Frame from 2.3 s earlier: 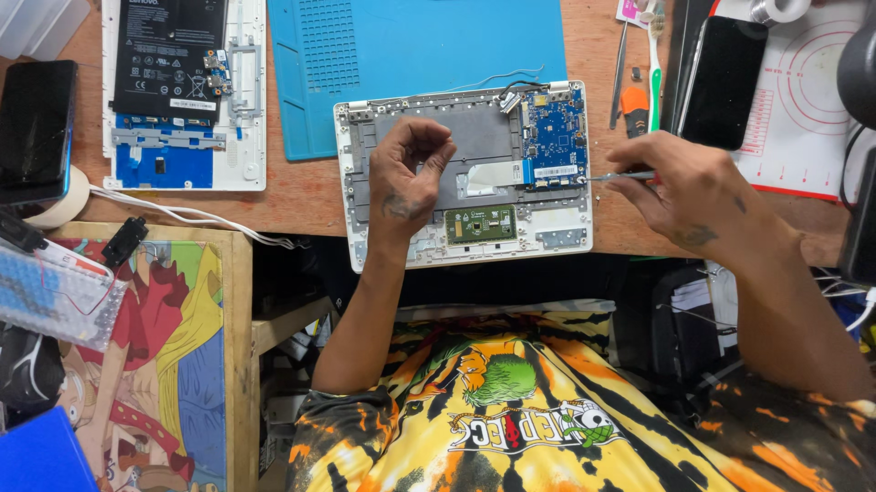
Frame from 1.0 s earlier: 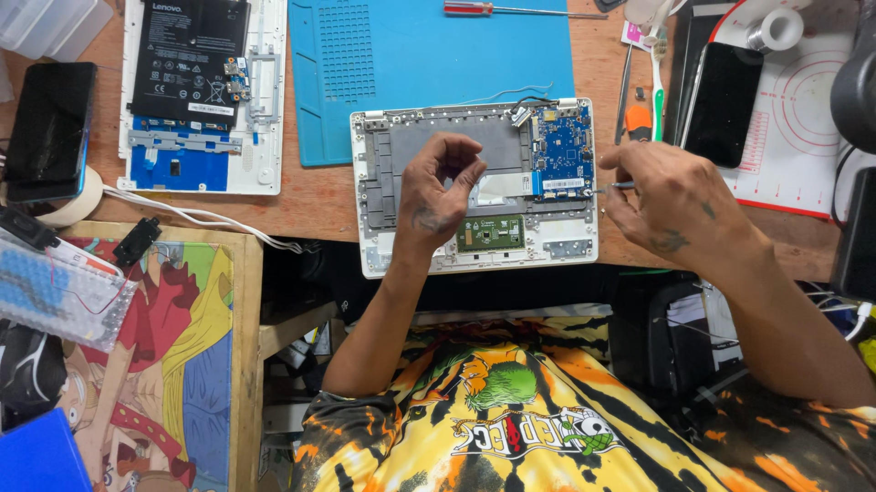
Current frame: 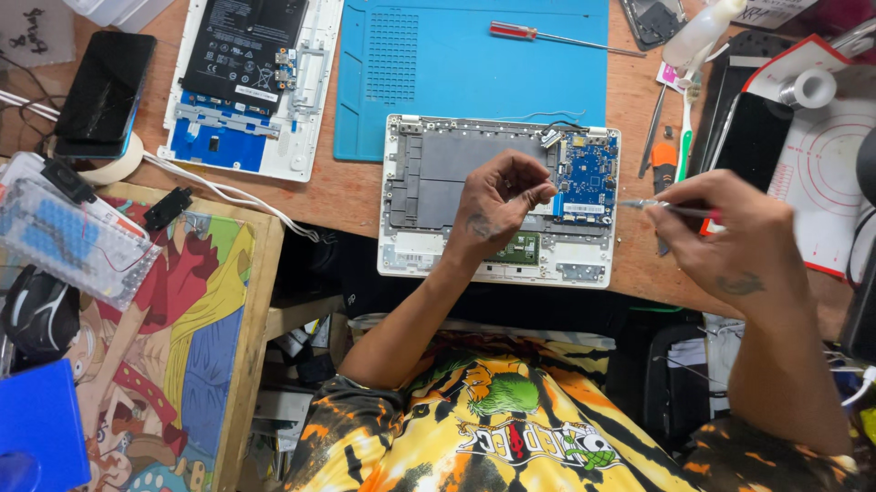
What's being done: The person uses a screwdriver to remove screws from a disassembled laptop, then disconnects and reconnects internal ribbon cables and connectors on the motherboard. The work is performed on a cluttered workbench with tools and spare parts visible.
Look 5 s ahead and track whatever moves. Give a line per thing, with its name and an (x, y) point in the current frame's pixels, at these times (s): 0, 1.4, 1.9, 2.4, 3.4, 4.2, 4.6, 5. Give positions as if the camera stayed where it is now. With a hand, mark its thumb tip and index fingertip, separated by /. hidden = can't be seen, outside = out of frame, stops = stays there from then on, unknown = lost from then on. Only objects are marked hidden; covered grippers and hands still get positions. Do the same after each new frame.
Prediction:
silver precision screwdriver with red cap: (667, 208) (649, 257) (681, 213) (677, 198) (660, 158) (648, 169) stops
left hand: (552, 189)/(547, 181) (578, 234)/(571, 223) (578, 204)/(569, 160) (530, 184)/(525, 158) (500, 172)/(500, 155) (499, 168)/(498, 155) (500, 168)/(500, 156) (475, 129)/(477, 121)
right hand: (653, 210)/(671, 197) (636, 257)/(667, 254) (669, 204)/(690, 208) (665, 190)/(681, 191) (635, 158)/(651, 129) (639, 149)/(651, 144) (634, 154)/(644, 135) (633, 162)/(653, 149)

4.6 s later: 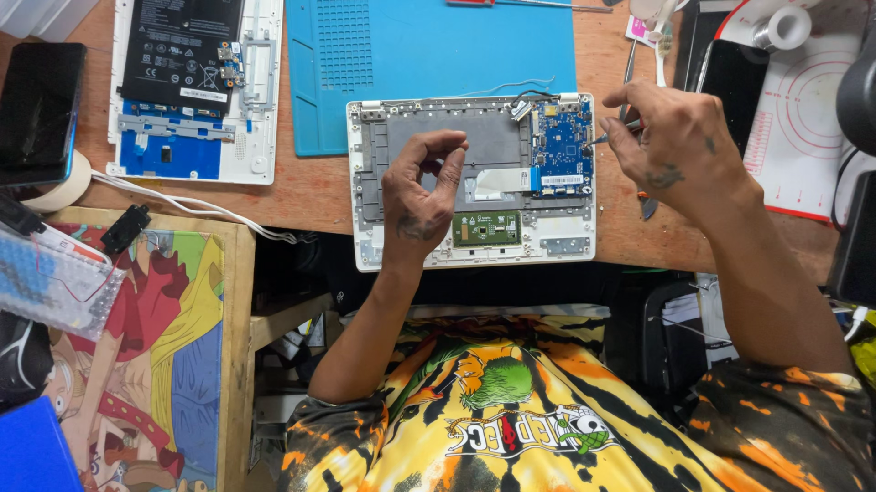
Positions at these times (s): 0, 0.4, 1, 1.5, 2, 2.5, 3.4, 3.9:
silver precision screwdriver with red cap: (626, 128) (620, 129) (644, 58) (627, 63) (612, 67) (609, 75) (613, 72) (563, 136)
left hand: (461, 150)/(461, 136) (428, 110)/(430, 101) (452, 155)/(454, 144) (527, 187)/(517, 165) (525, 164)/(519, 164) (529, 163)/(523, 152) (525, 184)/(524, 160) (521, 185)/(515, 145)
right hand: (602, 120)/(610, 98) (601, 129)/(620, 113) (628, 61)/(630, 75) (601, 58)/(619, 67) (589, 65)/(603, 73) (584, 73)/(602, 83) (588, 70)/(608, 78) (552, 156)/(559, 136)

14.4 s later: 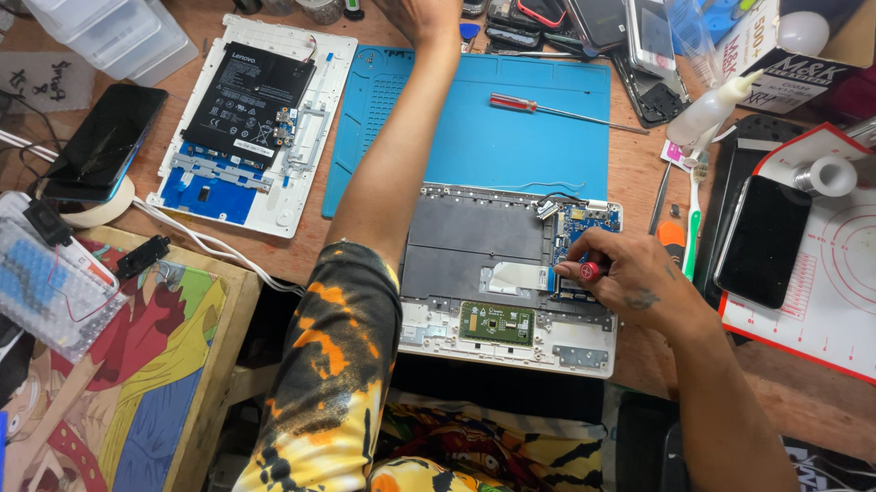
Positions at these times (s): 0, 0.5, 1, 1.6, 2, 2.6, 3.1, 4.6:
silver precision screwdriver with red cap: (587, 272) (653, 221) (676, 217) (670, 220) (679, 225) (695, 232) (700, 232) (698, 210)
right hand: (558, 272)/(573, 263) (624, 212)/(617, 211) (698, 187)/(659, 204) (691, 189)/(656, 206) (703, 191)/(667, 205) (677, 229)/(743, 209) (682, 233)/(744, 217) (696, 213)/(739, 201)

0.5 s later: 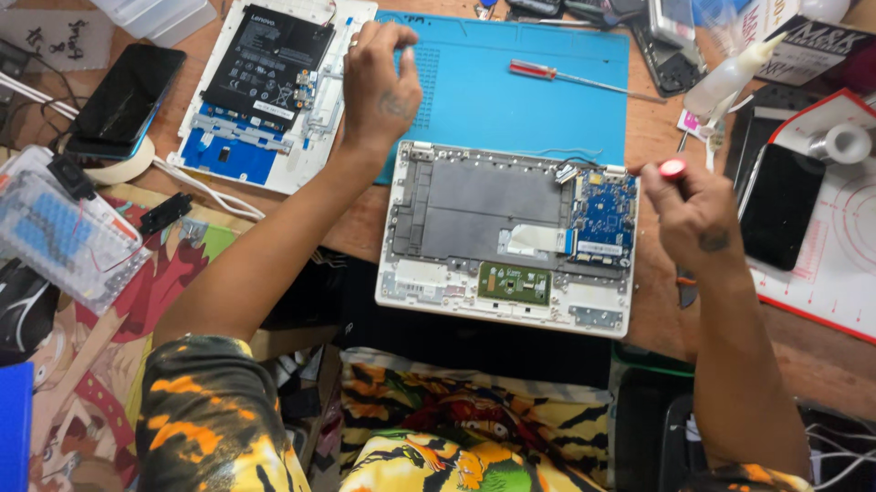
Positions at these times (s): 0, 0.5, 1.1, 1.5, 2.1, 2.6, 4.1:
silver precision screwdriver with red cap: (675, 179) (699, 172) (693, 174) (703, 179) (720, 178) (725, 179) (722, 164)
right hand: (647, 170)/(639, 172) (723, 139)/(683, 161) (716, 141)/(679, 163) (729, 142)/(690, 161) (702, 176)/(769, 155) (707, 180)/(769, 164) (720, 166)/(764, 154)

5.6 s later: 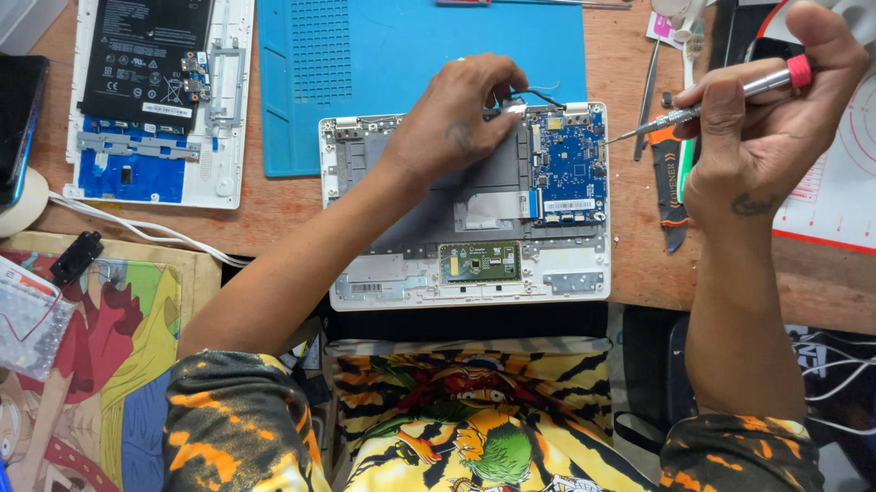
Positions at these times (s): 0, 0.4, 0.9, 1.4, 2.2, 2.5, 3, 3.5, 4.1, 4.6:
silver precision screwdriver with red cap: (709, 105) (704, 99) (711, 97) (721, 90) (631, 147) (605, 169) stops
black display cable with connector: (531, 93) (544, 78) (543, 84) (545, 89) (540, 97) (529, 125) (555, 117) stops
left hand: (524, 118)/(522, 88) (540, 48)/(537, 47) (511, 79)/(537, 71) (564, 102)/(560, 100) (558, 113)/(556, 103) stops
right hand: (714, 104)/(783, 40) (713, 97)/(781, 35) (719, 104)/(785, 36) (716, 98)/(777, 38) (616, 132)/(636, 93) (596, 113)/(608, 97) (569, 121)/(584, 112) stops

